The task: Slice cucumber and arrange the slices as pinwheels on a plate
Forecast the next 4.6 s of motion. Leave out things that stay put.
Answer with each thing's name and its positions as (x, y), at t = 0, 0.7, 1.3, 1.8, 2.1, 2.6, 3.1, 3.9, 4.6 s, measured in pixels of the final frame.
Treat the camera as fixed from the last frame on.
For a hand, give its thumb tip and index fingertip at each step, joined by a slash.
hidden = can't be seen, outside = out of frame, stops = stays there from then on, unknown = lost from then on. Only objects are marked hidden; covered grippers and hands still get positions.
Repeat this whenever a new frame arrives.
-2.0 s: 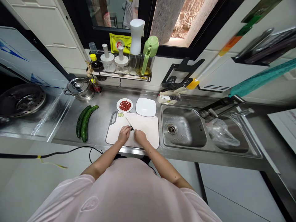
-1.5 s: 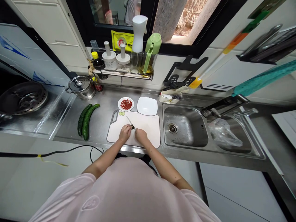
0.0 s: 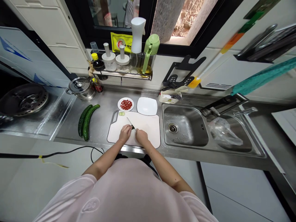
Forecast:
kitchen knife with black handle: (133, 126) (136, 130) (133, 126) (137, 131) (134, 128) (132, 125) (135, 129) (136, 130) (133, 126)
right hand: (138, 133)/(137, 133) (141, 138)/(140, 138) (139, 133)/(138, 133) (142, 139)/(141, 139) (140, 136)/(139, 135) (138, 132)/(136, 131) (141, 137)/(140, 136) (142, 138)/(141, 138) (139, 133)/(137, 132)

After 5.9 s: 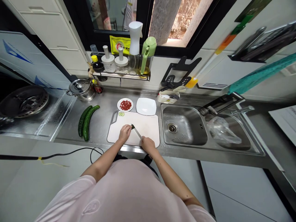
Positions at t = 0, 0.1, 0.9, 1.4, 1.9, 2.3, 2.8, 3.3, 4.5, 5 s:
kitchen knife with black handle: (138, 133) (138, 133) (140, 128) (141, 130) (143, 132) (143, 133) (144, 133) (145, 133) (146, 130) (143, 128)
thin cucumber slice: hidden hidden (141, 129) (142, 126) (140, 127) (140, 128) (137, 122) (123, 115) stops
left hand: (131, 129)/(133, 127) (130, 129)/(133, 127) (130, 128)/(131, 126) (128, 123)/(128, 119) (140, 129)/(141, 126) (140, 129)/(141, 127) (137, 123)/(136, 123) (123, 117)/(122, 115) (123, 119)/(123, 116) (128, 128)/(129, 126)
right hand: (143, 141)/(143, 140) (143, 140)/(143, 140) (146, 136)/(145, 134) (147, 137)/(148, 130) (145, 137)/(145, 129) (146, 138)/(146, 131) (148, 140)/(148, 132) (151, 140)/(152, 134) (151, 138)/(151, 134) (147, 135)/(147, 134)

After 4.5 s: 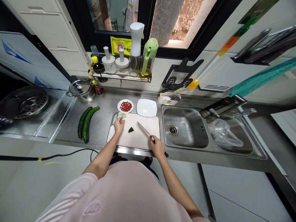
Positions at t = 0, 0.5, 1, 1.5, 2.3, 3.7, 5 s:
kitchen knife with black handle: (146, 132) (143, 130) (138, 131) (135, 130) (135, 130) (137, 132) (135, 131)
left hand: (124, 120)/(123, 118) (129, 129)/(129, 128) (131, 131)/(133, 129) stops
right hand: (152, 140)/(151, 136) (148, 137)/(148, 136) (141, 137)/(142, 137) (140, 138)/(140, 138) (140, 138)/(140, 138) (142, 141)/(141, 140) (140, 138)/(139, 138)

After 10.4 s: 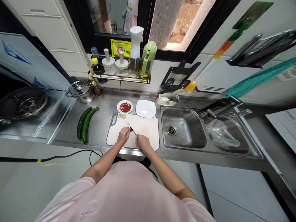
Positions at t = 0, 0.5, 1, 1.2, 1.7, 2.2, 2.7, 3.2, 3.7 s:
right hand: (139, 138)/(138, 138) (139, 138)/(138, 138) (138, 136)/(136, 136) (140, 138)/(138, 138) (140, 139)/(138, 138) (137, 134)/(135, 133) (139, 137)/(137, 136) (141, 140)/(139, 139) (143, 143)/(141, 142)

